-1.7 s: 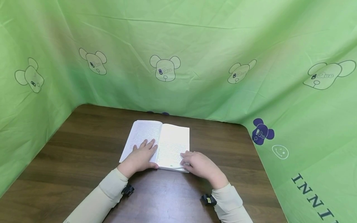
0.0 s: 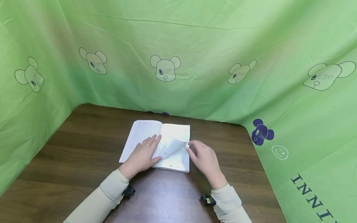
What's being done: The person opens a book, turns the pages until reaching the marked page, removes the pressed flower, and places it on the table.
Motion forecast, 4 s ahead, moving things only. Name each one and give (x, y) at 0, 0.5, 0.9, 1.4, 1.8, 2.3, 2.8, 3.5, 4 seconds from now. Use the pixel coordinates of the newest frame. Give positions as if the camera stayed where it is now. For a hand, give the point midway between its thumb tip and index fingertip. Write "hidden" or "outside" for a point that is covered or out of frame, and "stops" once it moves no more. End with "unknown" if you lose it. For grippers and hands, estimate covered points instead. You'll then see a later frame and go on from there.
left hand: (170, 146) (171, 144) (169, 148) (166, 153) (166, 153) (168, 155) (170, 159) (172, 161) (171, 158)
right hand: (197, 146) (193, 153) (190, 158) (188, 164) (188, 165) (189, 165) (191, 166) (190, 159) (194, 150)

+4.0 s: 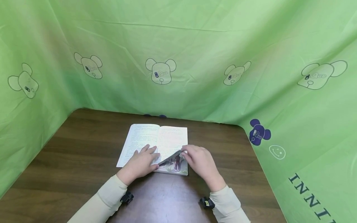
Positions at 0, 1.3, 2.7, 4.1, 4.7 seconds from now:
left hand: (168, 160) (167, 155) (165, 157) (168, 155) (168, 147)
right hand: (191, 152) (186, 165) (189, 168) (194, 151) (190, 159)

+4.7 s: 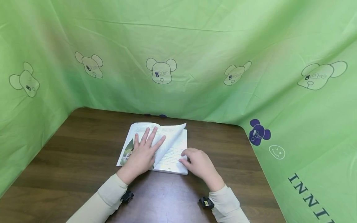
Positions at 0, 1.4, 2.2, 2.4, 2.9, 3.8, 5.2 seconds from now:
left hand: (168, 146) (164, 157) (166, 160) (169, 161) (171, 164) (169, 145) (166, 154)
right hand: (190, 159) (186, 167) (189, 168) (192, 169) (190, 161) (193, 152) (185, 166)

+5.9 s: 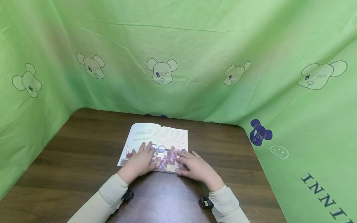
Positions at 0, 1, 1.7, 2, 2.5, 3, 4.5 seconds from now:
left hand: (166, 158) (171, 163) (169, 158) (166, 149) (165, 144) (165, 146) (164, 154)
right hand: (186, 166) (190, 165) (191, 149) (193, 146) (186, 161) (186, 166) (187, 165)

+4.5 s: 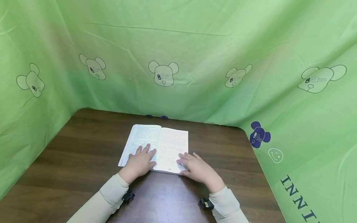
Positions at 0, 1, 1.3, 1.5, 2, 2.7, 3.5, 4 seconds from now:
left hand: (165, 156) (170, 160) (172, 164) (173, 165) (172, 163) (168, 145) (166, 149) (164, 154)
right hand: (188, 167) (193, 168) (192, 162) (192, 161) (191, 157) (193, 154) (187, 164) (186, 167)

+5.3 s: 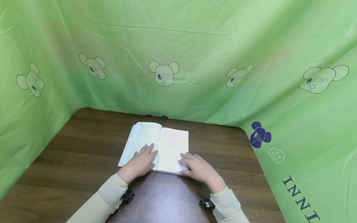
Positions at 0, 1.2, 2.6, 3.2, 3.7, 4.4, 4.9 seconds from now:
left hand: (165, 158) (170, 162) (169, 155) (166, 156) (166, 158) (172, 165) (170, 162)
right hand: (189, 167) (192, 154) (188, 168) (189, 168) (190, 169) (193, 164) (195, 153)

